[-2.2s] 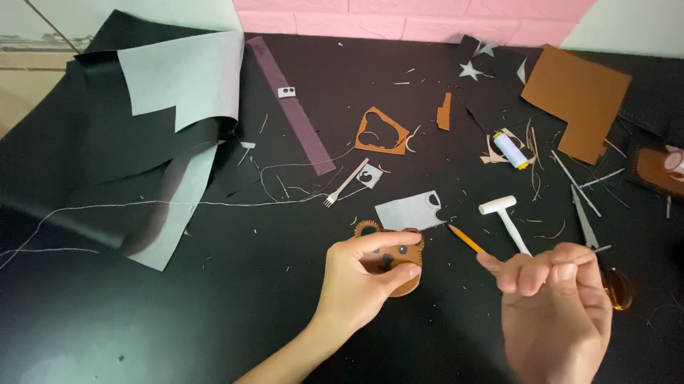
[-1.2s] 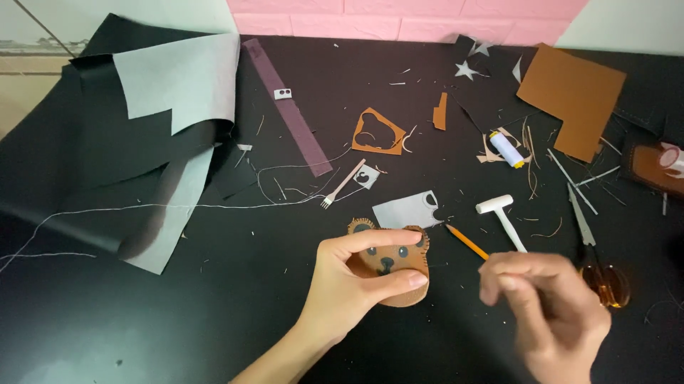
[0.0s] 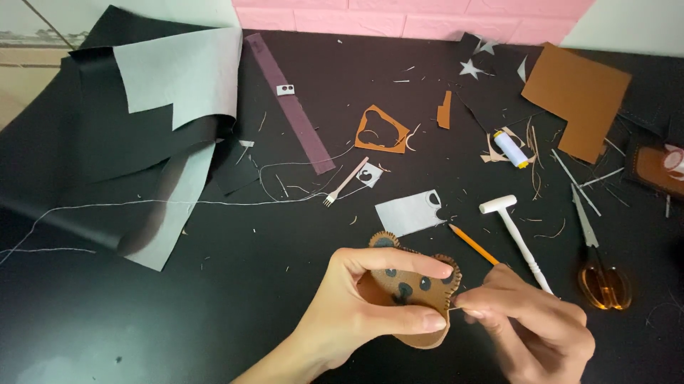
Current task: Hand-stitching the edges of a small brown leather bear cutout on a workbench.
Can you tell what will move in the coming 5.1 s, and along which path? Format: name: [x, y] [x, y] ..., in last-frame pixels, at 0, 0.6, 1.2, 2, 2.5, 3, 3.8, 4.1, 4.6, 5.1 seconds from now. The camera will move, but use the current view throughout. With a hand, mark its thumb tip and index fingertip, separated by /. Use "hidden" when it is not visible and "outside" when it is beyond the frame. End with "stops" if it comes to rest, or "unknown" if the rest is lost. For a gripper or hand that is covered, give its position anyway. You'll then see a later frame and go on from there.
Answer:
brown leather bear cutout: [414, 291] [415, 296] [417, 298] [416, 299] [419, 293] [416, 291] [413, 290] [415, 287] [411, 283] [404, 274]
left hand: [441, 320]/[447, 273] [442, 319]/[449, 277] [440, 307]/[455, 275] [441, 310]/[452, 280] [442, 304]/[457, 272] [446, 315]/[455, 272] [442, 310]/[455, 273] [444, 307]/[454, 272] [441, 300]/[447, 264] [422, 288]/[444, 257]
right hand: [475, 305]/[457, 299] [481, 297]/[457, 306] [483, 296]/[458, 304] [494, 305]/[457, 308] [491, 306]/[455, 305] [484, 299]/[454, 305] [464, 299]/[460, 301] [456, 298]/[449, 307] [450, 292]/[447, 299] [441, 287]/[433, 285]

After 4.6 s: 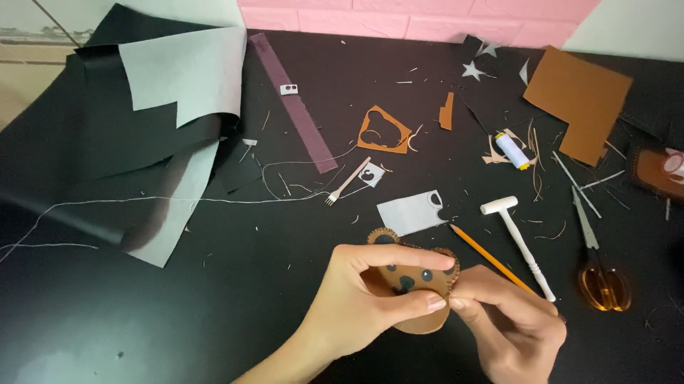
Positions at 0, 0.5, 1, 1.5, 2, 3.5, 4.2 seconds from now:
brown leather bear cutout: [414, 282] [407, 273] [409, 272] [409, 271] [403, 265] [401, 264] [397, 259]
left hand: [443, 299]/[450, 264] [425, 287]/[446, 257] [433, 285]/[445, 256] [431, 282]/[443, 257] [427, 275]/[437, 253] [429, 272]/[434, 248] [418, 266]/[429, 239]
right hand: [452, 291]/[449, 298] [443, 286]/[435, 284] [480, 289]/[469, 291] [528, 307]/[518, 306] [567, 299]/[563, 310] [492, 288]/[479, 284] [531, 282]/[519, 284]

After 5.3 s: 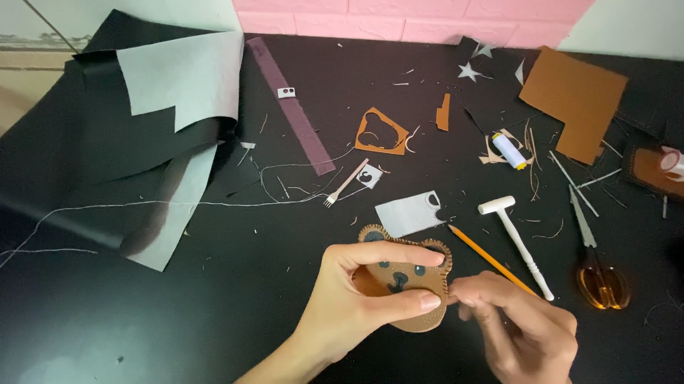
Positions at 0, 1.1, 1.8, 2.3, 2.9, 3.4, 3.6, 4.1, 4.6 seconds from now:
brown leather bear cutout: [407, 279] [410, 287] [414, 293] [405, 286] [400, 279] [401, 278] [393, 269] [405, 276] [403, 276]
sewing needle with thread: [451, 298] hidden hidden hidden [441, 291] [438, 299] [437, 303] [434, 311] [429, 315]
left hand: [436, 301]/[438, 259] [439, 311]/[444, 270] [442, 316]/[449, 275] [438, 308]/[443, 272] [430, 299]/[433, 260] [428, 294]/[433, 259] [423, 283]/[428, 251] [425, 289]/[440, 264] [429, 291]/[438, 261]
right hand: [474, 291]/[457, 289] [471, 295]/[450, 300] [453, 299]/[444, 298] [452, 297]/[450, 303] [440, 289]/[439, 285] [441, 285]/[438, 296] [445, 288]/[447, 281] [454, 301]/[440, 304] [440, 296]/[428, 294]

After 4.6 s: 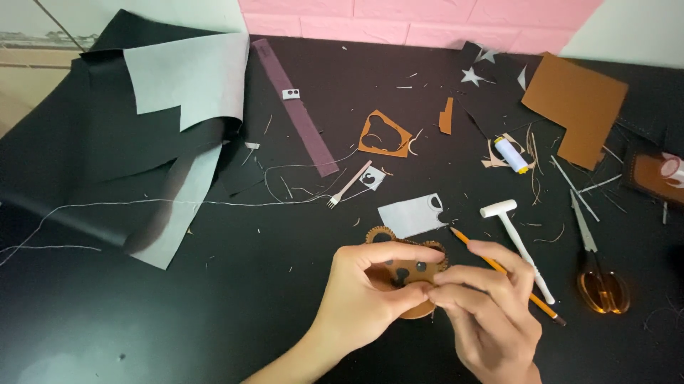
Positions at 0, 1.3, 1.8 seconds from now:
brown leather bear cutout: [407, 273] [397, 264] [394, 261]
left hand: [432, 288]/[442, 259] [425, 276]/[429, 244] [420, 273]/[424, 240]
right hand: [444, 293]/[431, 292] [568, 310]/[559, 316] [503, 286]/[493, 290]

